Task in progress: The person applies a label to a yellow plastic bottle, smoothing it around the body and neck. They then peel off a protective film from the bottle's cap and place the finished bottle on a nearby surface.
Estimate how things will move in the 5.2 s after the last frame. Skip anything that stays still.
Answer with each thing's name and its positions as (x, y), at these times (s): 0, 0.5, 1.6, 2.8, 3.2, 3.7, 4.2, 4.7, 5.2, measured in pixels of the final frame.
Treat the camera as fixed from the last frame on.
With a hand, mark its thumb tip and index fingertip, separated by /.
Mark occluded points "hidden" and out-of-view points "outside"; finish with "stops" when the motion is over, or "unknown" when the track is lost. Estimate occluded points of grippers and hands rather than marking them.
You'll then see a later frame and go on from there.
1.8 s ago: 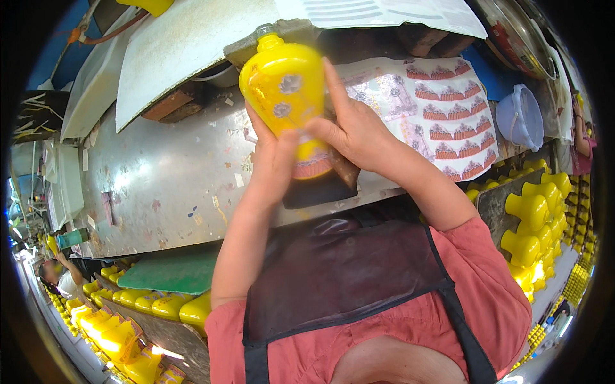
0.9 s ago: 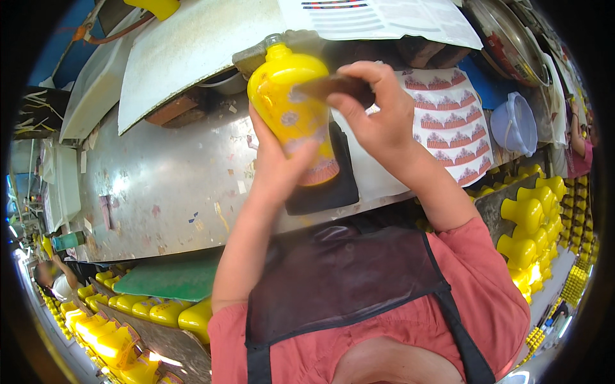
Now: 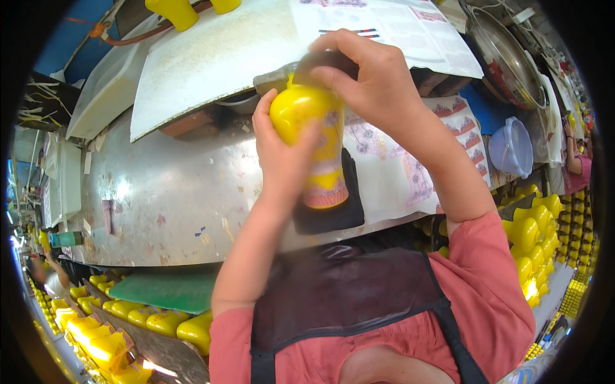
flat brown scraper: (322, 67) (319, 55) hidden (334, 115) (343, 85) (339, 95) (335, 191) (347, 126) (352, 109)
left hand: (316, 123)/(273, 94) (296, 87)/(292, 87) (282, 98)/(278, 85) (257, 111)/(280, 95) (323, 134)/(270, 95) (296, 126)/(264, 98) (316, 160)/(265, 120) (323, 171)/(270, 126) (336, 198)/(292, 129)
right hand: (319, 72)/(314, 50) (317, 53)/(315, 40) (326, 199)/(301, 194) (346, 122)/(350, 100) (344, 90)/(349, 66) (351, 107)/(345, 95) (355, 189)/(351, 186) (351, 126)/(358, 109) (352, 115)/(362, 94)

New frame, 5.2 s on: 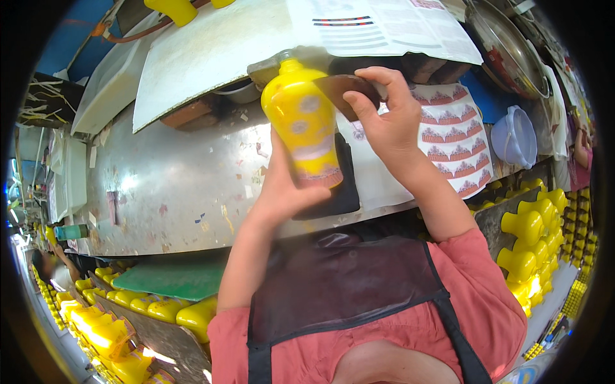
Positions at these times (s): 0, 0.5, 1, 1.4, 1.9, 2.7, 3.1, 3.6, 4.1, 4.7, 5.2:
flat brown scraper: (344, 93) (339, 120) (345, 147) (339, 148) (331, 172) (370, 139) (387, 182) (370, 197) (363, 207) stops
left hand: (330, 183)/(287, 116) (335, 175)/(295, 122) (329, 176)/(280, 125) (321, 174)/(268, 135) (330, 176)/(269, 137) (328, 174)/(278, 130) (329, 175)/(278, 125) (333, 176)/(280, 126) (335, 174)/(288, 131) stops
right hand: (344, 99)/(354, 78) (347, 125)/(352, 115) (344, 156)/(352, 146) (351, 158)/(356, 152) (345, 173)/(346, 167) (375, 134)/(373, 121) (371, 142)/(359, 143) (352, 153)/(343, 122) (346, 162)/(341, 132) (353, 161)/(330, 140) (354, 159)/(336, 137)

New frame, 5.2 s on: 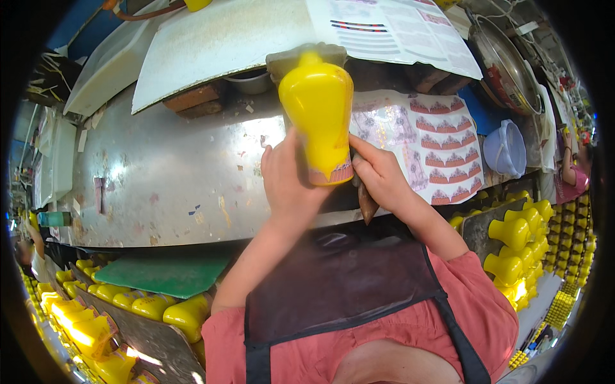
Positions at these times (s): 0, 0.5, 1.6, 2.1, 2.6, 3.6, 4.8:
yellow vase-shaped bottle: (320, 115) (319, 118) (304, 122) (311, 121) (325, 118) stops
flat brown scraper: (367, 201) (372, 174) (365, 144) (372, 151) (378, 153) (365, 144) (367, 146)
left hand: (341, 174)/(299, 128) (304, 148)/(262, 101) (252, 83)/(291, 75) (251, 85)/(286, 79) (292, 87)/(290, 72) (294, 80)/(298, 74) (295, 86)/(286, 66)
right hand: (360, 158)/(342, 135) (365, 126)/(363, 97) (345, 98)/(314, 72) (349, 102)/(322, 73) (349, 105)/(338, 65) (334, 105)/(324, 75) (337, 109)/(336, 66)

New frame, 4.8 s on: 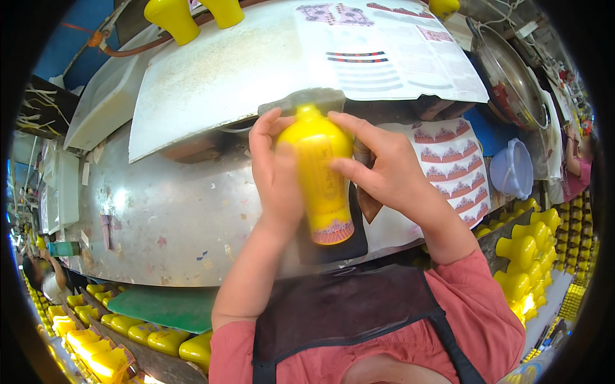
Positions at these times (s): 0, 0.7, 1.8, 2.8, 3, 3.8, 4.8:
flat brown scraper: (369, 203) (372, 201) (369, 196) (370, 194) (370, 196) (398, 171) (392, 176)
left hand: (291, 141)/(281, 114) (310, 135)/(289, 114) (292, 134)/(286, 109) (297, 153)/(283, 115) (302, 156)/(283, 118) (234, 131)/(300, 112) (247, 124)/(306, 111)
right hand: (337, 163)/(334, 114) (331, 151)/(334, 110) (327, 143)/(330, 110) (324, 145)/(330, 116) (325, 146)/(331, 116) (356, 126)/(340, 108) (355, 128)/(342, 111)

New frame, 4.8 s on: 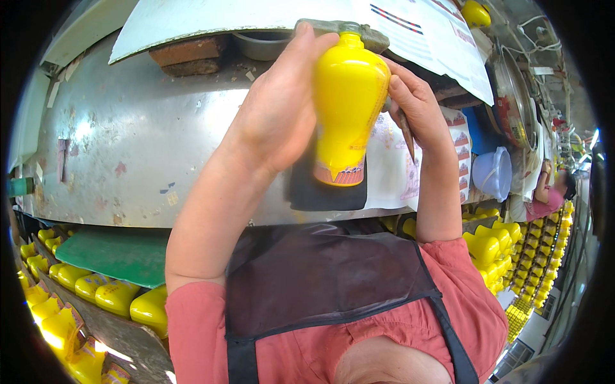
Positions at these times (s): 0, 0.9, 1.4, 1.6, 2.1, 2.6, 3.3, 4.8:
yellow vase-shaped bottle: (346, 107) (309, 113) (309, 115) (318, 113) (328, 107) (334, 111) stops
flat brown scraper: (406, 134) (379, 123) (372, 124) (376, 127) (384, 140) (384, 146) (385, 141) (401, 118)
left hand: (299, 22)/(349, 41) (272, 48)/(306, 49) (268, 48)/(304, 49) (281, 47)/(314, 46) (322, 57)/(314, 41) (321, 57)/(319, 47) (323, 51)/(322, 48) (333, 75)/(318, 49)
right hand: (386, 76)/(370, 60) (359, 68)/(344, 62) (360, 68)/(343, 67) (353, 66)/(341, 57) (353, 96)/(355, 43) (354, 87)/(362, 58) (351, 77)/(360, 57) (394, 69)/(379, 51)

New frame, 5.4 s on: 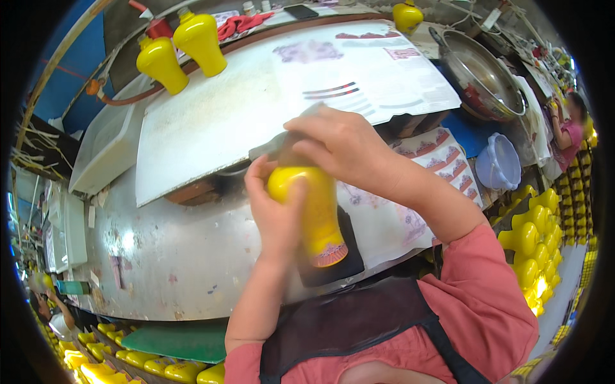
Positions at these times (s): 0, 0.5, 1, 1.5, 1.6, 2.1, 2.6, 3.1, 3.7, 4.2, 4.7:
yellow vase-shaped bottle: (309, 204) (306, 201) (304, 198) (304, 198) (304, 198) (304, 198) (304, 198) (318, 220) (323, 229) (325, 231) (326, 237)
flat brown scraper: (293, 152) (362, 141) (360, 143) (362, 144) (374, 150) (425, 213) (349, 190) (370, 224) (374, 234) (390, 231) (393, 239)
thin red and blue decal strip: (332, 95) (322, 99) (316, 106) (326, 115) (339, 121) (347, 166) (288, 156) (303, 185) (316, 197) (314, 202) (320, 213)
left hand: (295, 182)/(266, 159) (261, 177)/(267, 162) (362, 185)/(362, 156) (334, 147)/(346, 149) (338, 146)/(354, 150) (354, 164)/(355, 154) (276, 155)/(275, 159) (290, 185)/(286, 185) (304, 202)/(299, 197) (305, 208)/(298, 204) (308, 223)/(299, 218)
right hand: (305, 143)/(295, 126) (346, 106)/(345, 102) (338, 108)/(339, 107) (341, 115)/(343, 113) (356, 120)/(355, 117) (380, 181)/(371, 170) (312, 149)/(317, 149) (334, 171)/(341, 170) (343, 178)/(346, 175) (344, 177)/(329, 160) (340, 214)/(327, 187)

